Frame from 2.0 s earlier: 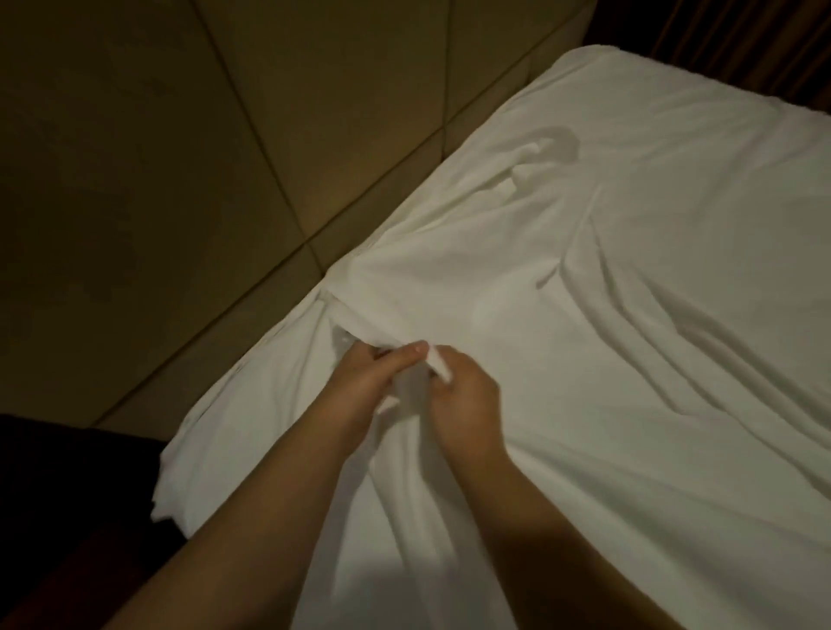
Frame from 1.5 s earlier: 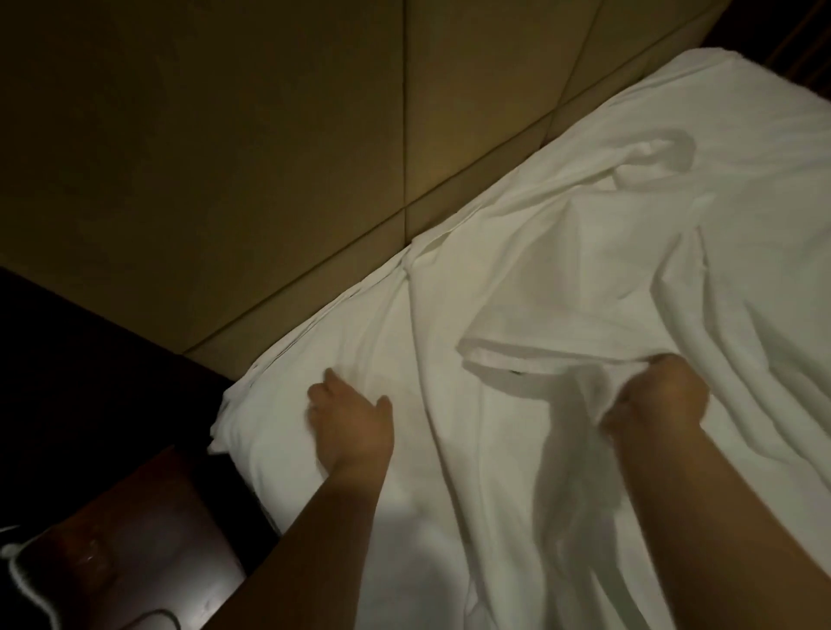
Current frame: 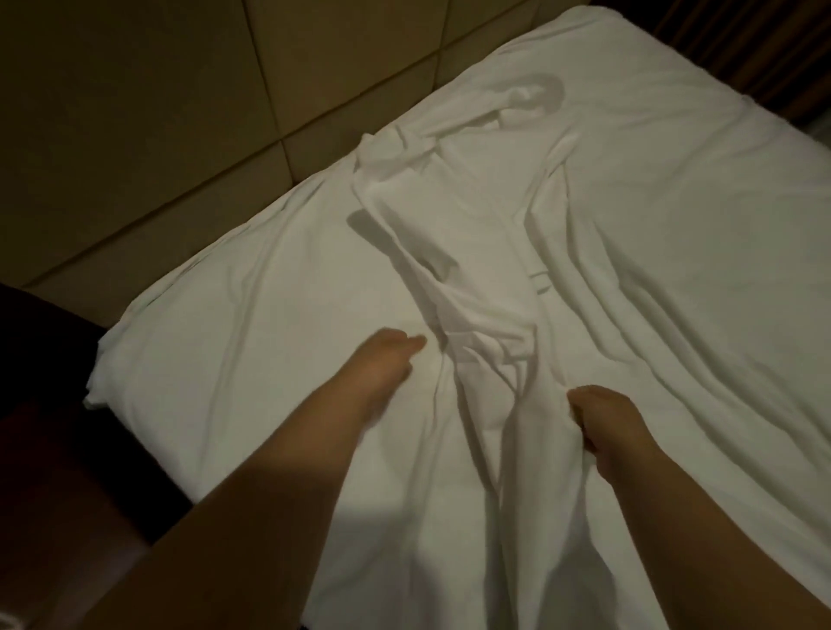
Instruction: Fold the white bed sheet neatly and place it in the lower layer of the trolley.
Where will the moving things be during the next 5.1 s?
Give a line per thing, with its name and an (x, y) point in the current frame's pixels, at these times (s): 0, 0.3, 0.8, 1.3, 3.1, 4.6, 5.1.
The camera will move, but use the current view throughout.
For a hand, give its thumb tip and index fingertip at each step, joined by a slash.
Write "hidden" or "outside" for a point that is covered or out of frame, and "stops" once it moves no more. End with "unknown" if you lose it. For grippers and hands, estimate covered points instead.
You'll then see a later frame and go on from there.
white bed sheet: (532, 338) (560, 316) (538, 304) (486, 246) (411, 334) (367, 324) (455, 424)
left hand: (426, 333)/(421, 335) (469, 305)/(454, 304) (465, 263)/(477, 283) (311, 151)/(298, 133) (283, 313)/(240, 270) (20, 348)/(20, 361) unknown
right hand: (569, 398)/(562, 405) (457, 364)/(489, 321) (548, 328)/(522, 329) (387, 278)/(390, 278) (464, 332)/(470, 336) (221, 514)/(216, 526) unknown

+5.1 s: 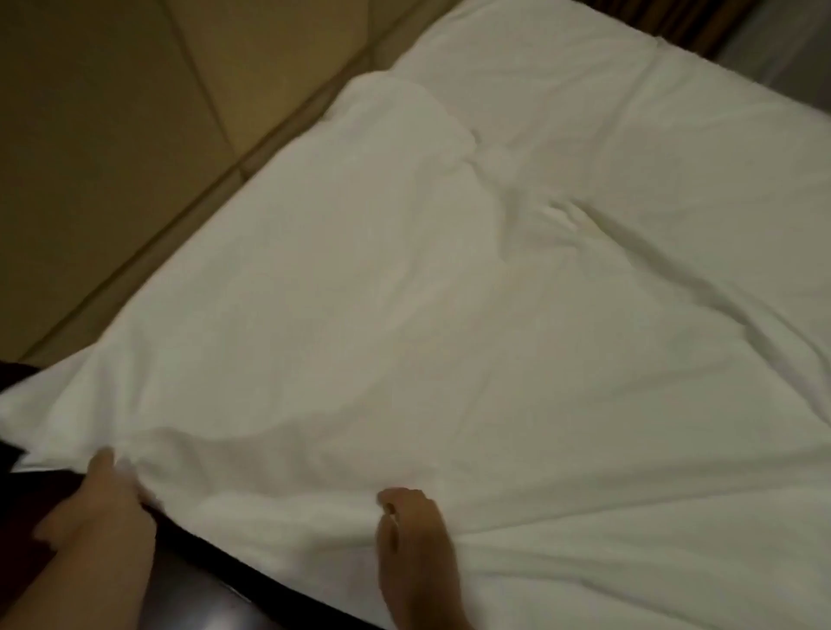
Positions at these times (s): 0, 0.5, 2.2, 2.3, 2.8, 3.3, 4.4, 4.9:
white bed sheet: (465, 394) (581, 476) outside outside outside outside outside outside

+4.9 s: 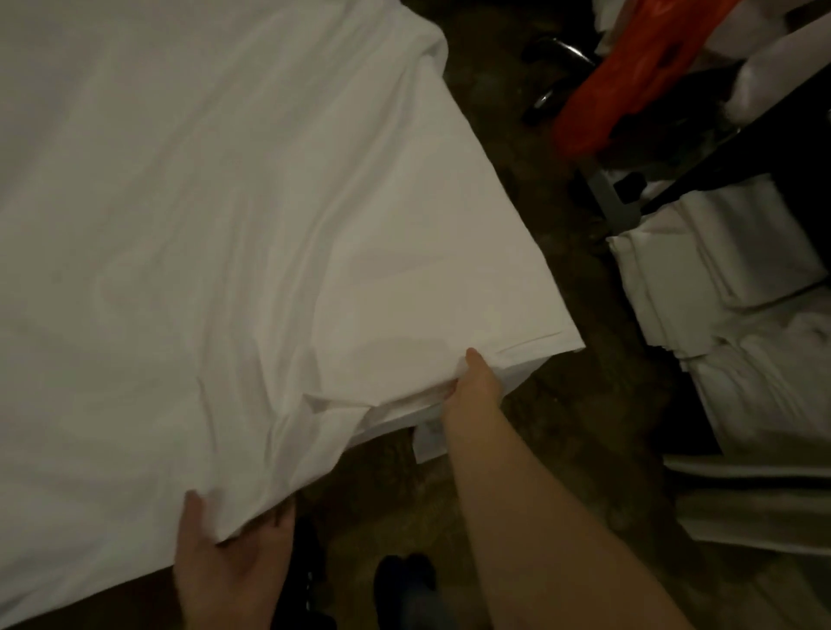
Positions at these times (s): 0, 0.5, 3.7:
white bed sheet: (273, 247) (396, 230) hidden
left hand: (197, 488)/(222, 437) (385, 397)/(382, 386) unknown
right hand: (461, 344)/(459, 363) (582, 309)/(572, 316) unknown

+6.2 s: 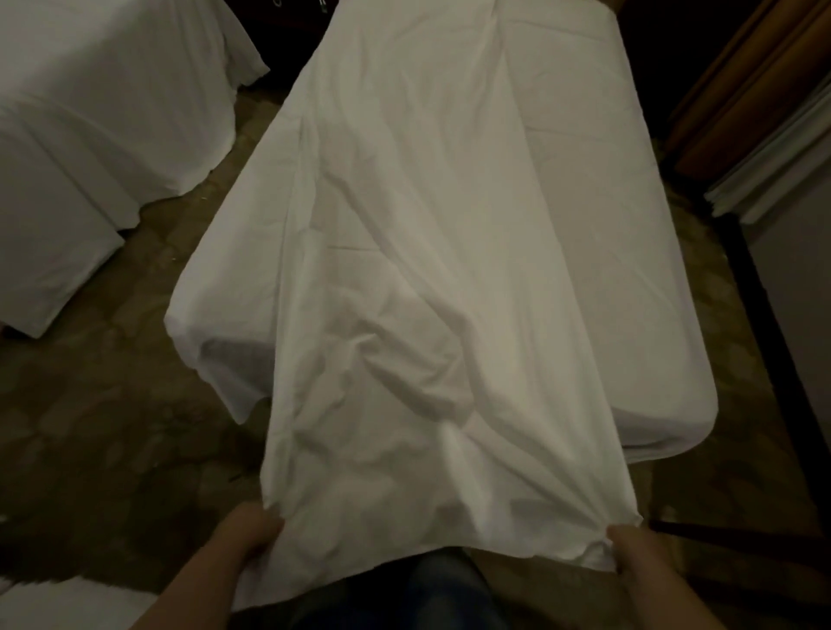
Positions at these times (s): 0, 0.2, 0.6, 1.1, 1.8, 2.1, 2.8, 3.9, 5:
white bed sheet: (422, 286) (420, 261) (432, 172) (427, 142) (415, 176) (415, 184) (390, 189) (405, 211) (454, 199)
left hand: (270, 501)/(247, 505) (323, 422)/(314, 430) (269, 241)/(268, 253) (297, 168)/(294, 184) (399, 279)/(397, 248) (362, 262)/(345, 257) (310, 275)/(303, 281) (300, 291)/(282, 273) (472, 312)/(468, 316)

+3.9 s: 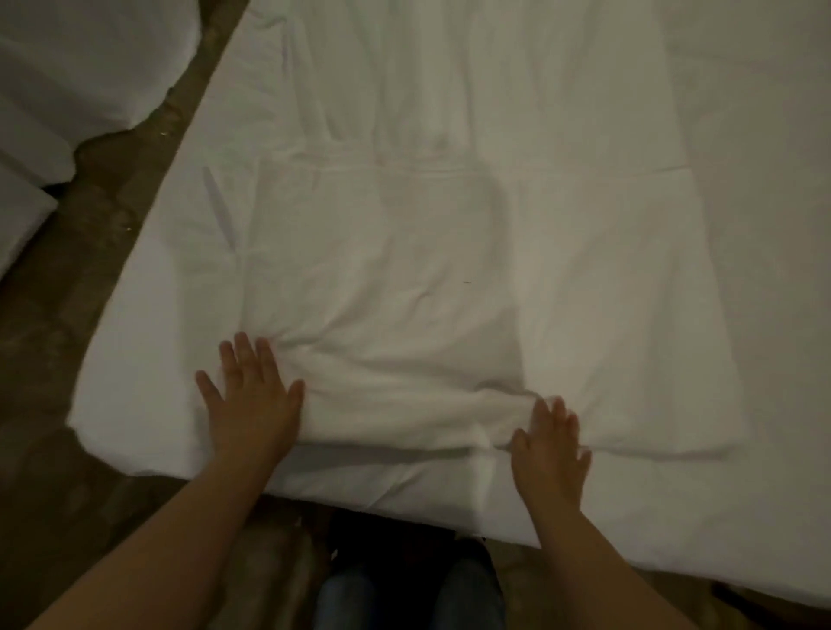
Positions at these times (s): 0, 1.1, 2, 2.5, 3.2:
white bed sheet: (480, 234) (576, 219) (602, 311) (532, 267) (523, 259)
left hand: (295, 379)/(264, 341) (594, 448)/(574, 428) (471, 461)/(437, 420) (387, 334)/(341, 320) (511, 338)/(491, 290)
right hand: (525, 427)/(545, 393) (773, 437)/(765, 432) (683, 514)/(678, 484) (469, 325)/(481, 268) (656, 343)/(654, 314)

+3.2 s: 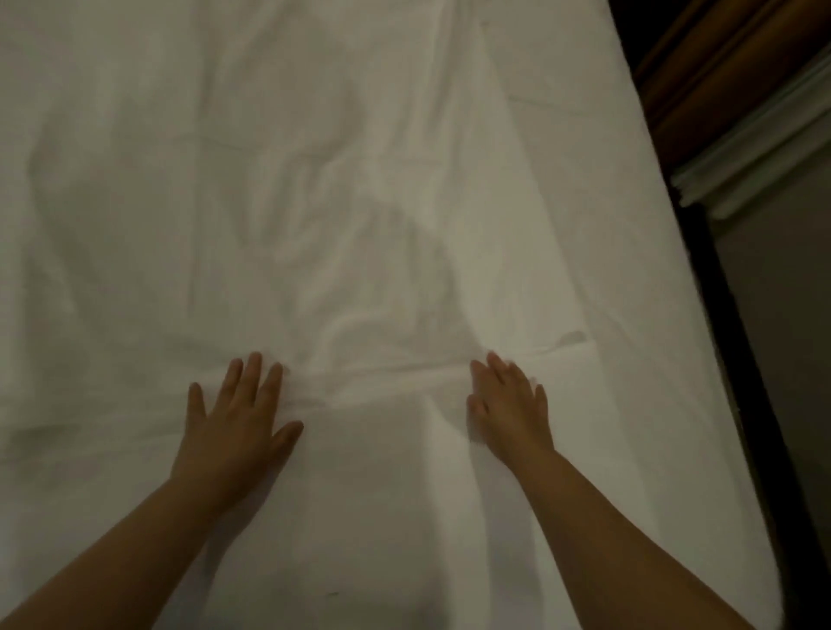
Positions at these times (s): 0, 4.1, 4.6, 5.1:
white bed sheet: (312, 312) (355, 56) (344, 175) (339, 186)
left hand: (300, 412)/(276, 354) outside (296, 281)/(280, 255) (196, 377)/(141, 361)
right hand: (476, 390)/(476, 356) (565, 69)/(559, 64) (432, 272)/(424, 246) (384, 359)/(383, 346)

